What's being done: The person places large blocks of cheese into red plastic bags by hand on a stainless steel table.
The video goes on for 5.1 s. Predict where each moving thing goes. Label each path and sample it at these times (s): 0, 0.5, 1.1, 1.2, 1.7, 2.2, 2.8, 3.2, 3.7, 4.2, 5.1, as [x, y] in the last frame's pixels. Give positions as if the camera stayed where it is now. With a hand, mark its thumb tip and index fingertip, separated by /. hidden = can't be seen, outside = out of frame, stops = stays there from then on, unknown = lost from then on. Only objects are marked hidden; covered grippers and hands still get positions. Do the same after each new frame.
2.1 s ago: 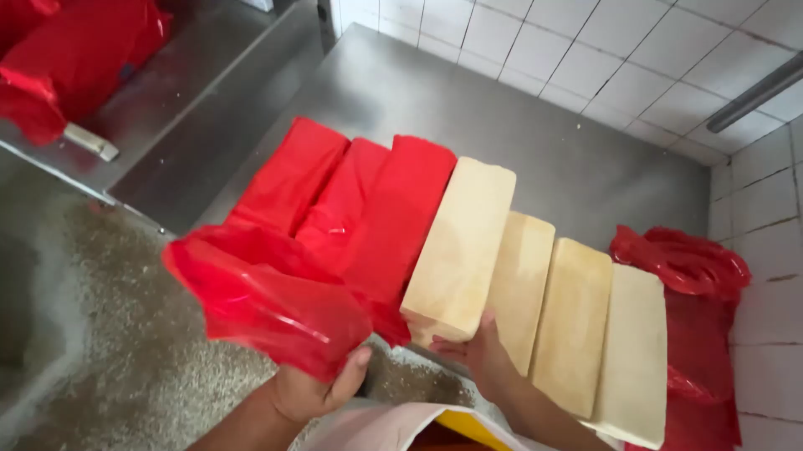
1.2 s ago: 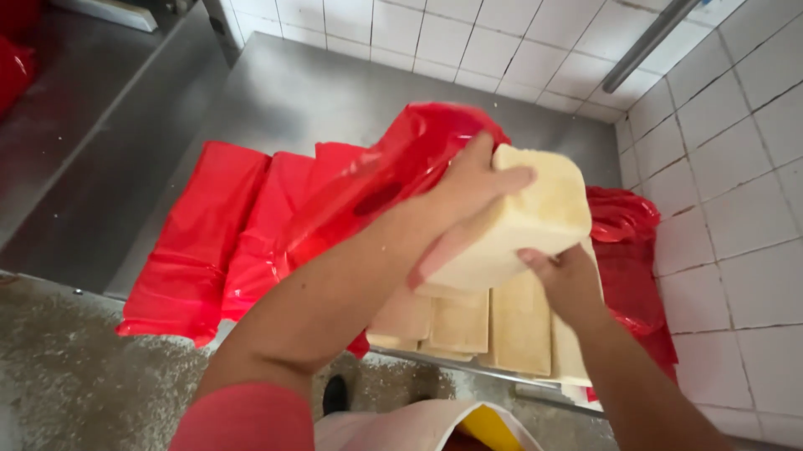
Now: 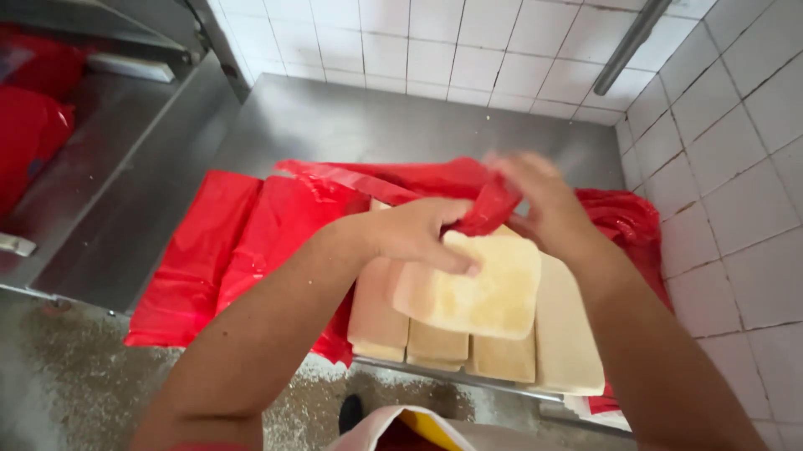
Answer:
pale yellow cheese block: [474, 286] [473, 278] [456, 269] [445, 277] hidden hidden hidden hidden hidden hidden hidden
red plastic bag: [420, 188] [495, 227] [500, 204] [499, 191] [482, 222] [458, 227] [249, 266] [187, 261] [234, 237] [245, 242] [245, 242]
left hand: [480, 283]/[487, 248] [444, 294]/[444, 242] [413, 294]/[398, 269] [401, 291]/[391, 271] [449, 318]/[407, 198] [436, 298]/[421, 220] [263, 310]/[244, 265] [164, 270]/[189, 256] [255, 258]/[236, 208] [362, 300]/[351, 260] [448, 363]/[448, 329]
right hand: [512, 206]/[527, 165] [519, 311]/[511, 234] [497, 284]/[493, 289] [480, 288]/[467, 281] [465, 297]/[480, 220] [438, 295]/[435, 255] [248, 304]/[225, 292] [223, 289]/[249, 264] [448, 306]/[448, 300] [622, 304]/[655, 281] [797, 171]/outside

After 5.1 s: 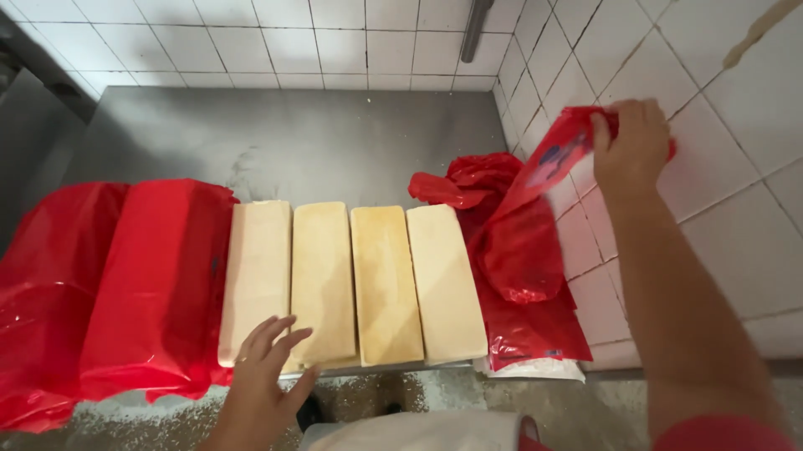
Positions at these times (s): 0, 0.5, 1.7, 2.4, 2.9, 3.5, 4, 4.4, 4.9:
cream-white cheese block: [447, 283] [447, 283] [447, 283] [447, 283] [447, 283] [450, 295] [450, 338] [458, 296] [380, 232]
red plastic bag: [552, 163] [462, 329] [443, 367] [304, 338] [262, 293] [288, 294] [347, 261] [349, 249] [275, 197]
left hand: [314, 369]/[310, 334] [414, 323]/[382, 244] [395, 362]/[401, 336] [235, 403]/[257, 376] [344, 334]/[338, 318] [384, 359]/[377, 323] [438, 319]/[447, 283] [442, 260]/[429, 209] [362, 172]/[342, 154]
right hand: [599, 114]/[612, 113] [483, 311]/[478, 306] [476, 324]/[482, 326] [514, 293]/[496, 287] [490, 311]/[482, 316] [472, 327]/[460, 328] [490, 307]/[431, 300] [446, 357]/[507, 254] [418, 223]/[417, 214]

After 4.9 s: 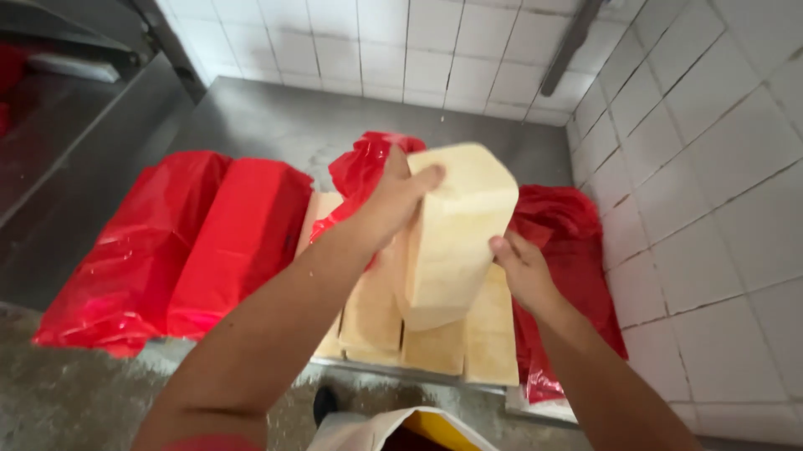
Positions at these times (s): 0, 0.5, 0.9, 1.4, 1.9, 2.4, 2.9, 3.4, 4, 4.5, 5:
cream-white cheese block: [454, 232] [437, 229] [413, 264] [412, 344] [412, 354] [403, 318] [408, 284] [403, 285] hidden hidden hidden
red plastic bag: [366, 182] [349, 179] [390, 181] [340, 255] [383, 266] [452, 230] [455, 225] [453, 214] [457, 253] [453, 233] [176, 195]
left hand: [451, 172]/[432, 154] [431, 172]/[418, 156] [387, 230]/[390, 188] [344, 389]/[332, 301] [390, 394]/[369, 353] [404, 286]/[382, 254] [386, 263]/[382, 261] [374, 270]/[379, 264] [395, 311]/[401, 215] [408, 309]/[411, 234] [151, 296]/[143, 207]
right hand: [485, 233]/[482, 225] [475, 258]/[480, 239] [477, 373]/[479, 383] [481, 418]/[473, 386] [452, 297]/[461, 251] [487, 287]/[510, 266] [472, 297]/[492, 295] [479, 278]/[479, 288] [453, 335]/[467, 271] unknown

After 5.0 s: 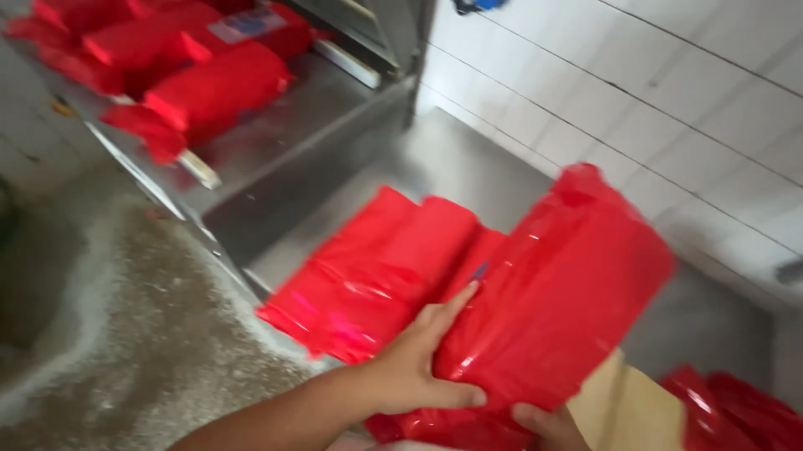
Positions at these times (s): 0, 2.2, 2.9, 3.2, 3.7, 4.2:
left hand: [478, 399]/[465, 281] [406, 446]/[413, 403] outside/[661, 432] outside/[695, 390] outside outside
right hand: [474, 392]/[452, 330] outside outside outside outside outside

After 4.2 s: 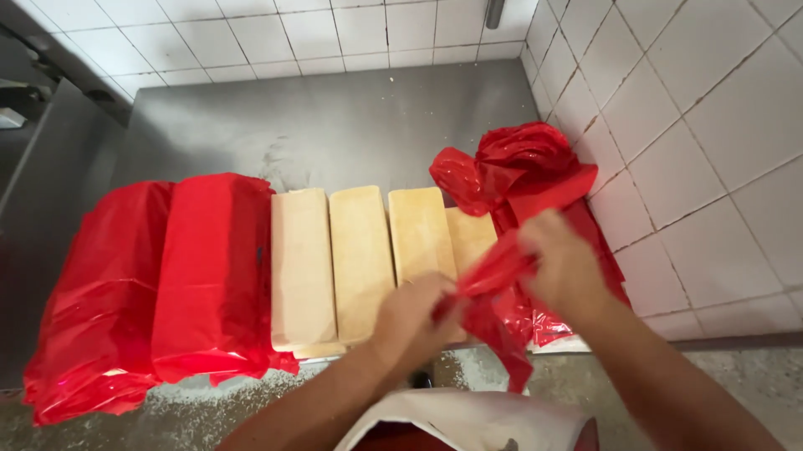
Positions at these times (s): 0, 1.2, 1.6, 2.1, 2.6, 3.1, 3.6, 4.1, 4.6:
deeper yellow cheese block: [422, 251] [424, 259] [440, 280] [426, 240] [356, 204] [345, 194] [346, 194] [342, 276] [330, 352]
red plastic bag: [492, 301] [291, 277] [337, 263] [328, 230] [251, 158] [233, 152] [238, 154] [251, 212] [231, 290]
left hand: [464, 303]/[459, 307] [355, 332]/[349, 330] [430, 338]/[426, 293] [417, 202]/[404, 187] [336, 147]/[313, 134] [300, 130]/[289, 134] [305, 136]/[298, 140] [302, 279]/[323, 266] [264, 382]/[218, 322]
right hand: [524, 269]/[521, 253] [471, 290]/[467, 284] [488, 285]/[445, 301] [436, 294]/[463, 203] [391, 205]/[395, 171] [384, 265]/[385, 228] [388, 263]/[386, 230] [444, 349]/[460, 356] [428, 317]/[419, 312]

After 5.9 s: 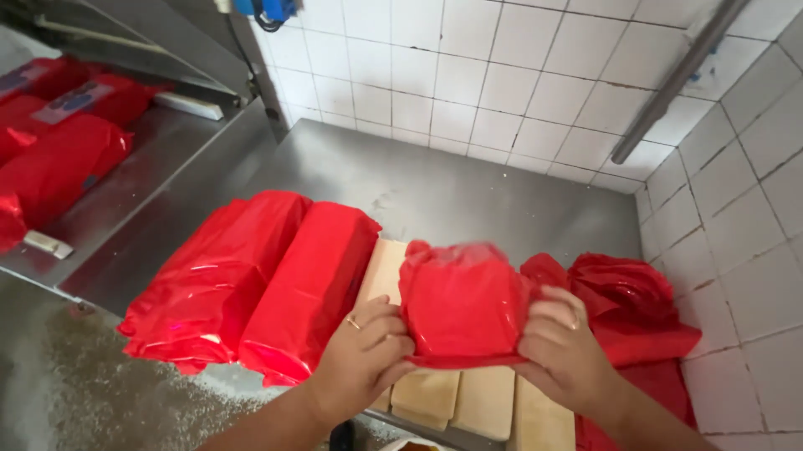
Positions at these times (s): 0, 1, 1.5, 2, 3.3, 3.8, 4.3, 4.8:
red plastic bag: [464, 303] [476, 309] [495, 287] [320, 232] [171, 226] hidden hidden hidden
red plastic bag: [642, 338] [642, 338] [642, 338] [642, 338] [642, 338] [642, 338] [649, 342] [693, 291]
left hand: [418, 362]/[411, 348] [430, 397]/[408, 300] [446, 377]/[433, 299] [267, 343]/[249, 254] [204, 264]/[199, 214] [325, 335]/[316, 301] [356, 404]/[350, 359] [402, 409]/[403, 370]
right hand: [505, 357]/[518, 356] [484, 382]/[477, 333] [465, 368]/[462, 334] [306, 330]/[302, 298] [428, 340]/[434, 338] [632, 423]/[657, 408] [665, 364]/[664, 374] [785, 272]/[774, 276]

